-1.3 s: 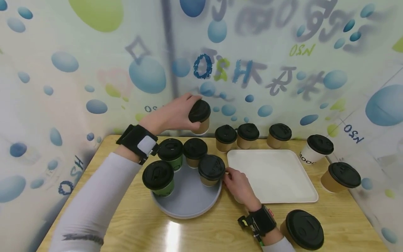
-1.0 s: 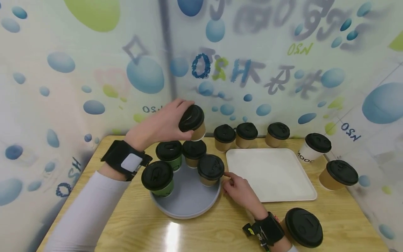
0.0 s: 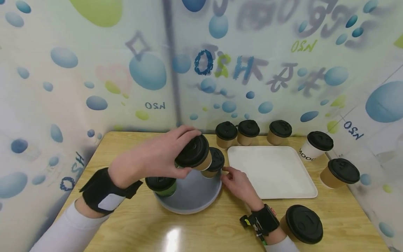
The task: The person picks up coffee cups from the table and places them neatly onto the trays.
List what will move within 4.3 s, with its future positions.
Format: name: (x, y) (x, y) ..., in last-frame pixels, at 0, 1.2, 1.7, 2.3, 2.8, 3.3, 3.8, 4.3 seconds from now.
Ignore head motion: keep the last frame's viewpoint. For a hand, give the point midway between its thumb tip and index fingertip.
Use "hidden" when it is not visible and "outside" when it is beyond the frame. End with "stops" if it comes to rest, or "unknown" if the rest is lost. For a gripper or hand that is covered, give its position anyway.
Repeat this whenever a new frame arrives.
brown paper cup with black lid: (196, 153) (202, 188) (201, 188) (202, 188) (199, 185) (199, 184) (191, 179) (172, 170)
round gray tray: (188, 186) (188, 186) (188, 186) (188, 186) (188, 186) (186, 184) (178, 178) (162, 170)
green paper cup with black lid: (162, 185) (162, 185) (162, 185) (162, 185) (162, 185) (165, 178) (154, 174) (139, 165)
green paper cup with black lid: (175, 153) (175, 153) (175, 153) (175, 153) (175, 153) (168, 150) (158, 147) (144, 141)
brown paper cup with black lid: (197, 149) (197, 149) (197, 149) (197, 149) (197, 149) (191, 144) (181, 141) (167, 136)
brown paper cup with black lid: (215, 162) (215, 162) (215, 162) (215, 162) (215, 162) (211, 158) (202, 154) (186, 147)
left hand: (194, 151) (200, 187) (198, 186) (200, 186) (181, 148) (142, 134) (117, 144) (114, 152)
right hand: (219, 173) (218, 171) (218, 171) (219, 171) (218, 183) (215, 184) (206, 178) (189, 170)

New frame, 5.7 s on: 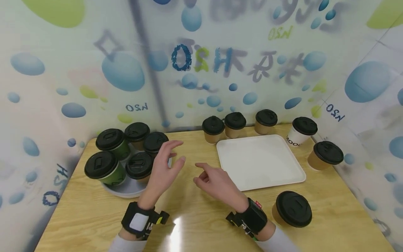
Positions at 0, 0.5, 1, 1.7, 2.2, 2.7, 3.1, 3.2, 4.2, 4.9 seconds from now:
white rectangular tray: (260, 162) (260, 162) (260, 162) (260, 162) (260, 162) (260, 162) (260, 162) (260, 162) (254, 168) (237, 173)
brown paper cup with black lid: (292, 210) (292, 210) (292, 210) (292, 210) (286, 208) (260, 158) (237, 141) (233, 140) (224, 146) (207, 151)
left hand: (181, 151) (219, 173) (222, 179) (221, 179) (220, 179) (220, 181) (220, 182) (220, 182) (215, 189) (196, 196)
right hand: (192, 172) (217, 182) (263, 181) (278, 208) (274, 205) (253, 156) (232, 138) (228, 137) (222, 140) (239, 133)

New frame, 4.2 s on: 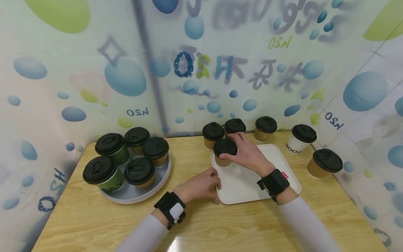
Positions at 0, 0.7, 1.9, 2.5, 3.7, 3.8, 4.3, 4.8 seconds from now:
white rectangular tray: (254, 174) (238, 180) (230, 179) stops
brown paper cup with black lid: (224, 152) (207, 157) (199, 157) stops
brown paper cup with black lid: (234, 127) (234, 127) (234, 130) (242, 129) (223, 152) stops
left hand: (215, 195) (196, 202) (189, 203) stops
right hand: (222, 145) (239, 139) (235, 128) (242, 128) (222, 151) (222, 151) (223, 152) (229, 144)

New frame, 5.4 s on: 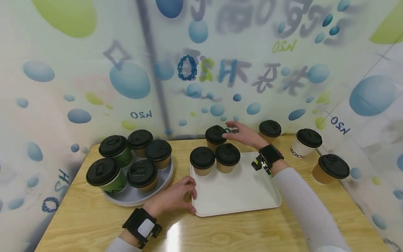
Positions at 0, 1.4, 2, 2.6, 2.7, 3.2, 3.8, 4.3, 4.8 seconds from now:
brown paper cup with black lid: (215, 137) (223, 134) (249, 137) (251, 154) stops
right hand: (223, 129) (223, 130) (249, 133) (252, 150) (251, 151) (251, 149) (266, 137) (273, 130) (271, 129)

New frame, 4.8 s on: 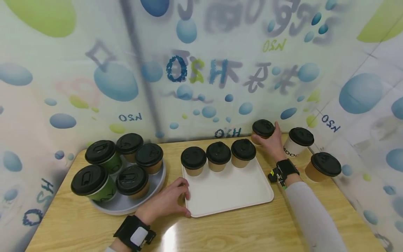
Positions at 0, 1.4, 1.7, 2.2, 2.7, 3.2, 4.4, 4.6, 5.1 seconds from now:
brown paper cup with black lid: (242, 153) (243, 153) (244, 152) (244, 149) (244, 142) (245, 148) stops
brown paper cup with black lid: (262, 131) (277, 133) (281, 136) (275, 143) (249, 160) (221, 176) (209, 181) stops
left hand: (186, 208) (185, 206) (186, 205) (190, 203) (190, 200) (188, 189) (185, 184) stops
right hand: (263, 128) (277, 131) (282, 134) (275, 143) (250, 158) (221, 175) (210, 180) (216, 181) (242, 168)

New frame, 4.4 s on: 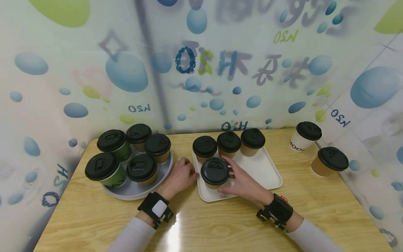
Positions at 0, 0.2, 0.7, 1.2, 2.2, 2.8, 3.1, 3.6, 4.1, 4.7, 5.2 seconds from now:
brown paper cup with black lid: (329, 162) (329, 162) (329, 162) (329, 162) (329, 162) (329, 162) (329, 162) (329, 161) (329, 161) (331, 160) (313, 158)
right hand: (217, 172) (223, 173) (248, 161) (279, 152) (347, 150) (351, 154) (344, 156) (337, 158) (335, 157) (335, 157) (318, 155)

